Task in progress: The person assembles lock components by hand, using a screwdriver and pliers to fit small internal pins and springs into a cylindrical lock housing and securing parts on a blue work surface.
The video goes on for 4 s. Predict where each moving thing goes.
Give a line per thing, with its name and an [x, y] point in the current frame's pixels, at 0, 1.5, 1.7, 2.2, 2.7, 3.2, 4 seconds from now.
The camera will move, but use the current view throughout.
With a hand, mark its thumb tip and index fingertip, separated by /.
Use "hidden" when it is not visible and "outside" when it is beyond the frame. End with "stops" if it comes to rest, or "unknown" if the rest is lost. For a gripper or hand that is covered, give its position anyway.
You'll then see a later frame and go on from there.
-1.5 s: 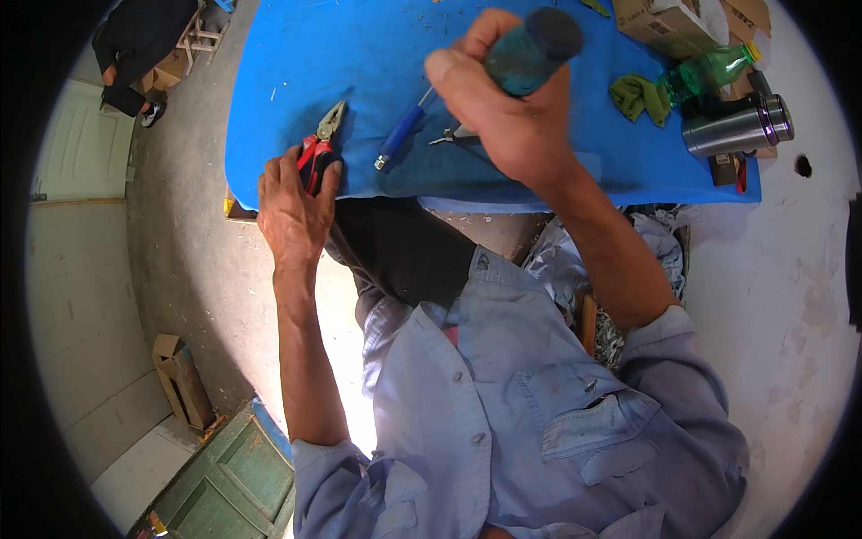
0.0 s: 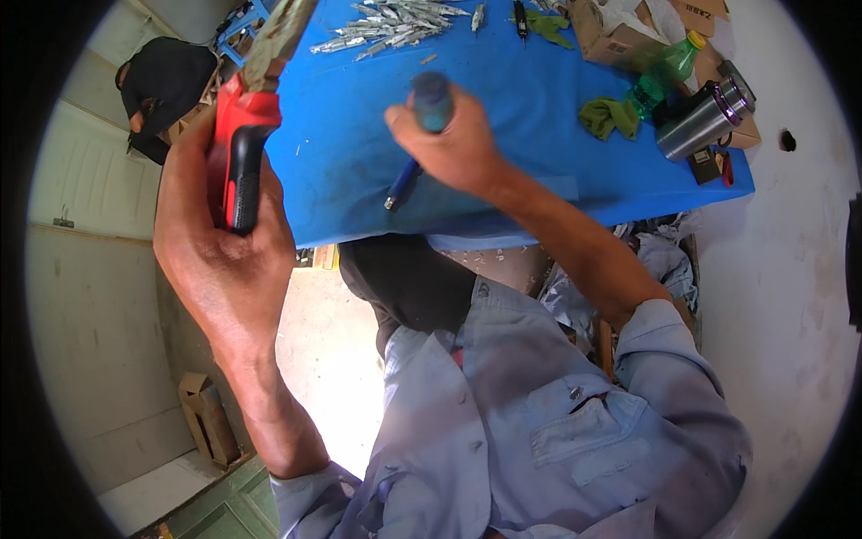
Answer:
red and black pliers: [250, 115] [306, 199] stops
green-handled screwdriver: [432, 115] [533, 121] stops
silver lock cylinder housing: [457, 174] [457, 174] [461, 170] [460, 171] [463, 181] [457, 185] [427, 218]
left hand: [257, 166]/[230, 117] [318, 206]/[291, 199] [318, 206]/[293, 198] [319, 205]/[291, 198] [433, 195]/[417, 174] [452, 191]/[448, 174] [432, 222]/[420, 214]
right hand: [388, 118]/[400, 110] [478, 162]/[482, 152] [475, 159]/[478, 153] [474, 158]/[476, 153] [478, 166]/[476, 159] [472, 176]/[463, 171] [483, 205]/[472, 201]

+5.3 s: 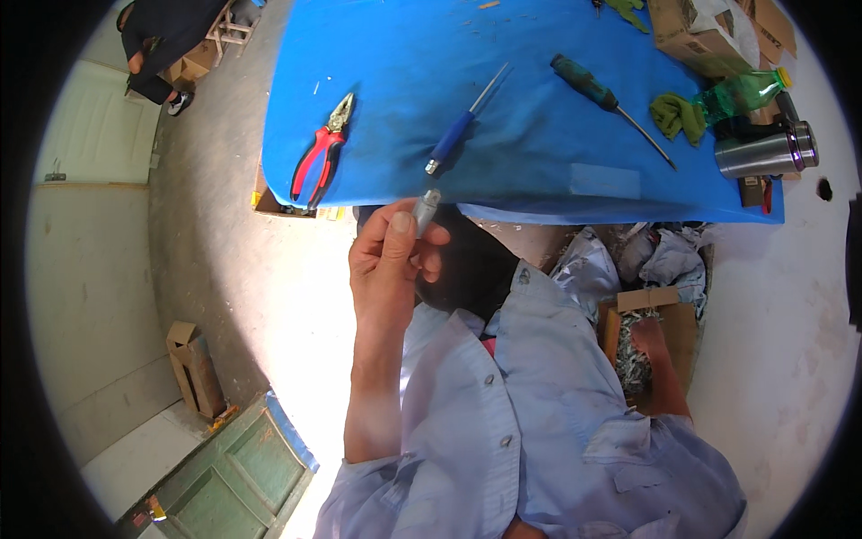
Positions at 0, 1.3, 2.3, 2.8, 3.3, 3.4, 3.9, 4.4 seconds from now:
silver lock cylinder housing: [424, 212] [452, 271] [452, 277] [450, 285] [448, 280] [448, 281] [447, 284] [442, 279]
left hand: [396, 213]/[422, 202] [421, 254]/[451, 252] [433, 287]/[432, 276] [427, 289]/[427, 287] [426, 286]/[424, 282] [426, 286]/[423, 281] [429, 293]/[429, 290] [423, 282]/[423, 286]
right hand: [630, 327]/[633, 336] [477, 276]/[446, 243] [451, 287]/[446, 269] [448, 296]/[439, 278] [447, 293]/[438, 276] stops

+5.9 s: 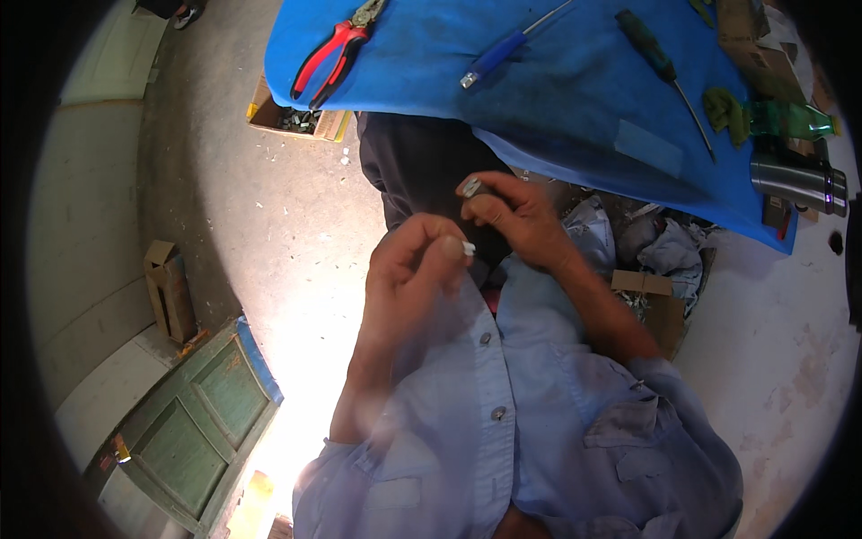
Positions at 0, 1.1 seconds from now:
silver lock cylinder housing: [474, 189] [457, 213]
small silvery lock insert: [467, 248] [407, 258]
left hand: [445, 234]/[455, 242] [437, 229]/[432, 213]
right hand: [472, 208]/[460, 194] [459, 230]/[449, 204]

